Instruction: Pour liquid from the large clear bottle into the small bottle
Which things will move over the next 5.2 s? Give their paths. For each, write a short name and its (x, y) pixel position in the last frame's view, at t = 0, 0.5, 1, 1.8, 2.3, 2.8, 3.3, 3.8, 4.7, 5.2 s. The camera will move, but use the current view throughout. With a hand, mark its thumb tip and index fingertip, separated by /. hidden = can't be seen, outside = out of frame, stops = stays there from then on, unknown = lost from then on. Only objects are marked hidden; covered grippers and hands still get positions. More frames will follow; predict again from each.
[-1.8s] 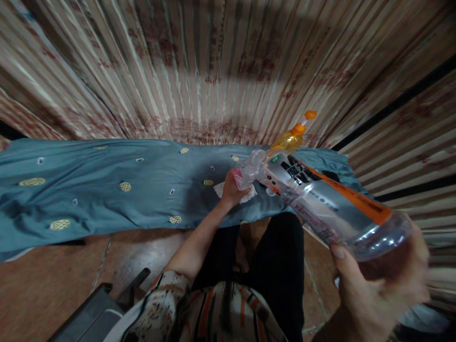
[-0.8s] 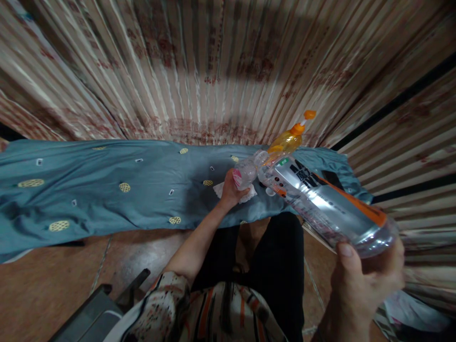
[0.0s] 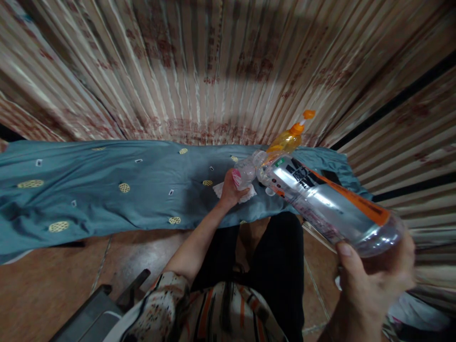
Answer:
large clear bottle with silver and orange label: (328, 204) (330, 205) (331, 204) (333, 202) (333, 201) (333, 201) (334, 202) (335, 199) stops
right hand: (327, 237)/(391, 213) (323, 240)/(404, 215) (321, 241)/(409, 214) (328, 236)/(405, 207) (327, 236)/(402, 205) (326, 237)/(404, 204) (327, 236)/(404, 203) (328, 236)/(409, 203) (328, 237)/(414, 204) (331, 240)/(421, 208)

